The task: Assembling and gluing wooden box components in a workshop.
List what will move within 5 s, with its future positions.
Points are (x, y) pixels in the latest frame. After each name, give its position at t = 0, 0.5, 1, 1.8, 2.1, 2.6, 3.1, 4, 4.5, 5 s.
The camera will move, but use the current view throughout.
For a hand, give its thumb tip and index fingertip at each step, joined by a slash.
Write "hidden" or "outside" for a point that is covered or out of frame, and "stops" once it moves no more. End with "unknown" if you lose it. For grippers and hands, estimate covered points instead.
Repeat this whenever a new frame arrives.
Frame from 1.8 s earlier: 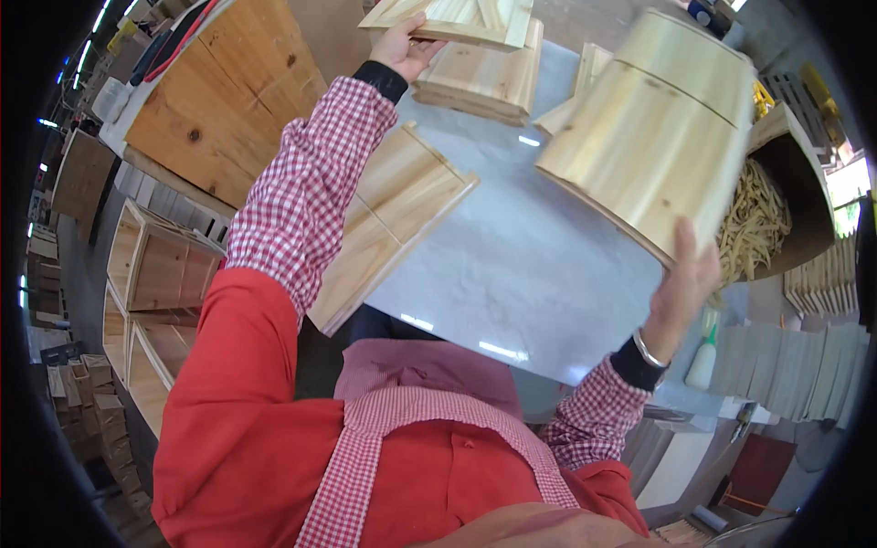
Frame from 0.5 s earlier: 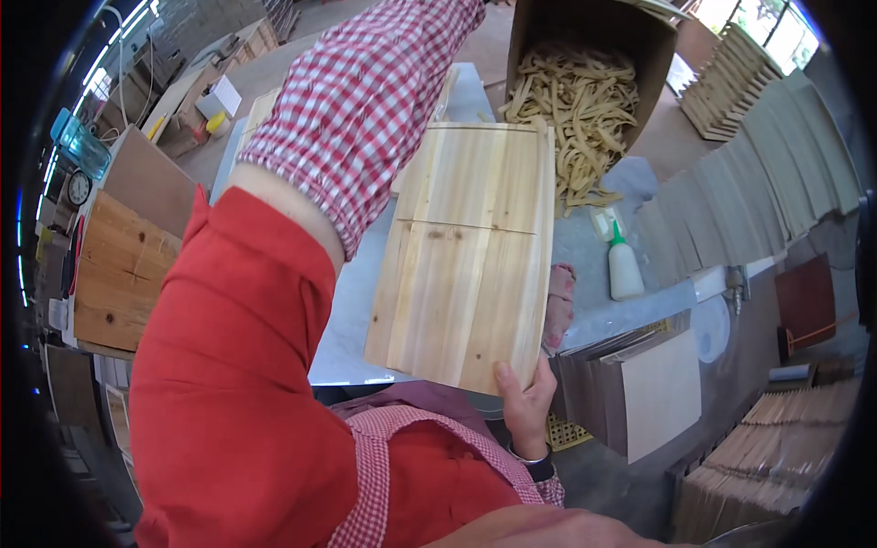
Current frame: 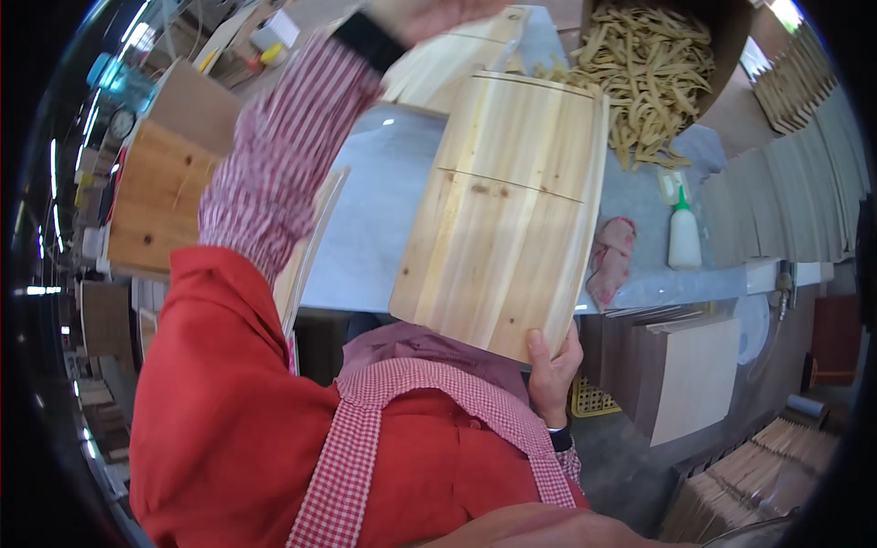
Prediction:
knotty grooved wooden panel with cross brace: (504, 205) (423, 273) (405, 278) (304, 313) (369, 279) (394, 279) (409, 293) (444, 326) stops
pale grooved wooden panel with cross brace: hidden hidden hidden (411, 316) (411, 316) (410, 299) (409, 286) (391, 288) stops
white glue bottle with green nozzle: (684, 236) (684, 236) (684, 236) (684, 236) (684, 236) (684, 236) (684, 236) (684, 236) (685, 211) (649, 241)
left hand: outside (369, 365)/(383, 368) (371, 351)/(391, 343) (319, 392)/(315, 369) (371, 361)/(362, 335) (399, 355)/(404, 333) (373, 331)/(388, 307) (357, 355)/(365, 338) (361, 355)/(370, 338) unknown
right hand: (532, 334)/(542, 311) (461, 352)/(472, 337) (431, 198)/(448, 174) (328, 173)/(347, 142) (477, 194)/(479, 176) (475, 333)/(465, 328) (485, 214)/(501, 195) (585, 185)/(606, 170) (675, 216)/(696, 216) (674, 227)/(695, 222)

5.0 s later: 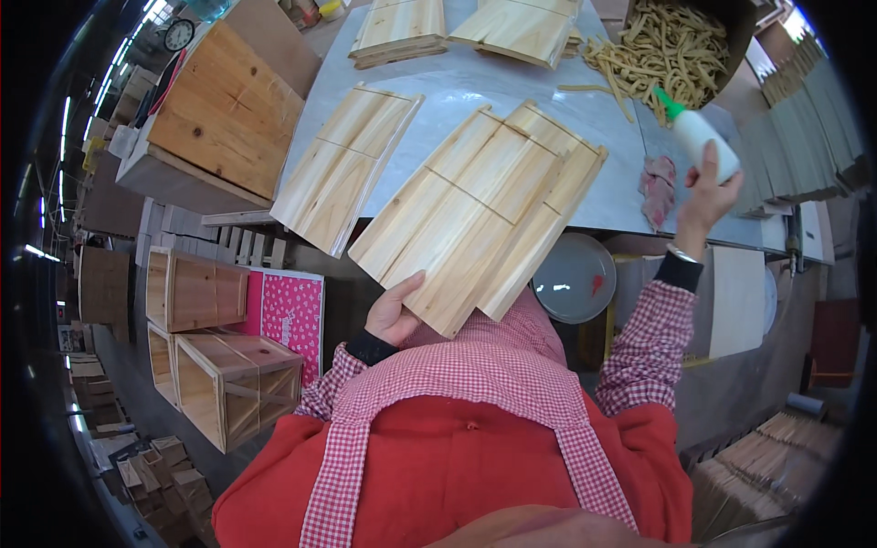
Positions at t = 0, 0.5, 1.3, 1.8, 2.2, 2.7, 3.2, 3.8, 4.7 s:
white glue bottle with green nozzle: (702, 141) (659, 125) (599, 120) (572, 106) (622, 146) (535, 115) (579, 149) (466, 178) (574, 242)
right hand: (713, 144)/(724, 153) (668, 136)/(676, 133) (597, 117)/(621, 114) (566, 109)/(586, 94) (621, 149)/(640, 130) (534, 114)/(557, 97) (585, 149)/(602, 127) (476, 172)/(499, 146) (588, 237)/(611, 216)

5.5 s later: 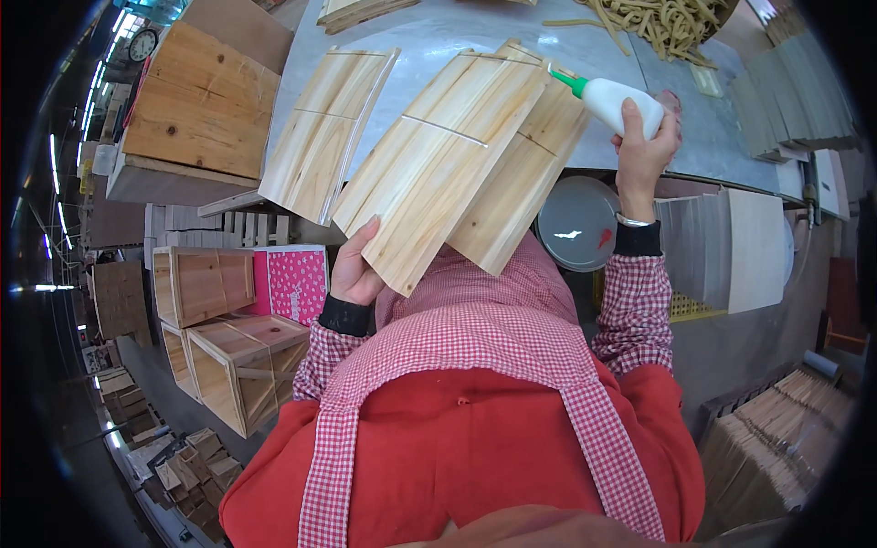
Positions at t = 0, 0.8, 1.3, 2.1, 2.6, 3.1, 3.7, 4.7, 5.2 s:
knotty grooved wooden panel with cross brace: (528, 164) (528, 164) (528, 164) (528, 164) (528, 164) (471, 166) (494, 154) (503, 145) (473, 145)
pale grooved wooden panel with cross brace: (436, 158) (412, 136) (392, 128) (342, 4) hidden hidden hidden outside outside
white glue bottle with green nozzle: (619, 105) (509, 219) (510, 198) (615, 162) (563, 119) (525, 112) (630, 187) (650, 139) (576, 241)
left hand: (371, 219)/(390, 207) (367, 164)/(388, 153) (364, 153)/(377, 140) (320, 6)/(327, 6) (357, 102)/(373, 101) (429, 231)/(445, 224) (459, 212)/(469, 197) (435, 205)/(449, 191) (430, 173)/(448, 158)
right hand: (630, 99)/(642, 103) (527, 208)/(548, 176) (515, 202)/(540, 167) (645, 173)/(648, 153) (569, 118)/(588, 107) (529, 109)/(545, 86) (637, 184)/(655, 171) (663, 133)/(671, 131) (595, 227)/(612, 200)

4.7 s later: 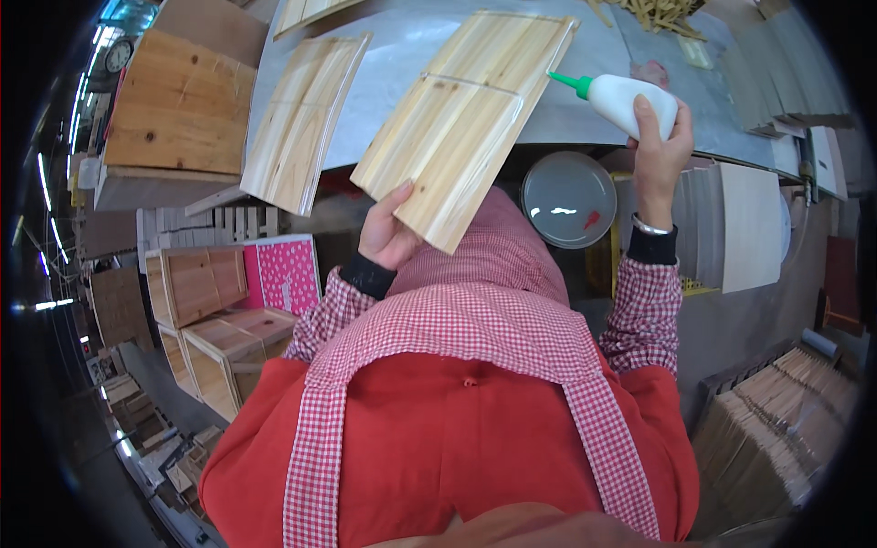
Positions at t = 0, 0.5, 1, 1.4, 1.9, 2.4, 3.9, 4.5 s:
knotty grooved wooden panel with cross brace: (463, 116) (438, 116) (432, 108) (434, 77) (421, 67) (332, 37) (265, 113) (360, 63)
grooved wooden side panel: outside outside outside outside outside outside (495, 93) (489, 91)
white glue bottle with green nozzle: (628, 104) (550, 211) (553, 195) (696, 100) (712, 88) stops
left hand: (407, 185)/(423, 170) (400, 153)/(420, 137) (405, 143)/(421, 126) (391, 163)/(409, 148) (386, 166)/(404, 149) (326, 174)/(347, 149) (308, 191)/(293, 161) (394, 152)/(382, 139)
right hand: (641, 97)/(651, 96) (566, 196)/(585, 167) (557, 196)/(580, 166) (702, 108)/(714, 119) (658, 77)/(667, 75) outside (525, 184)/(504, 147) (487, 198)/(477, 149)

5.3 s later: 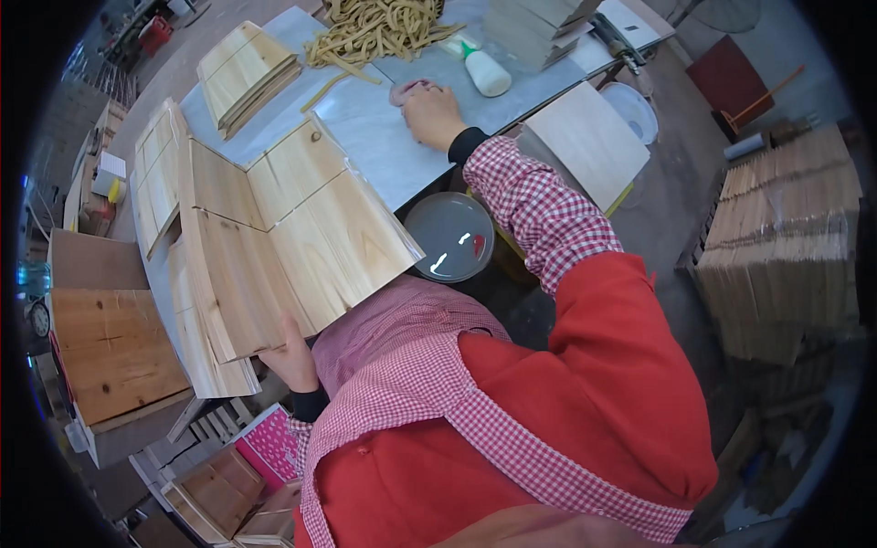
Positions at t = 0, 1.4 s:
knotty grooved wooden panel with cross brace: (230, 247) (227, 214)
left hand: (283, 311)/(260, 308) (298, 281)/(267, 260)

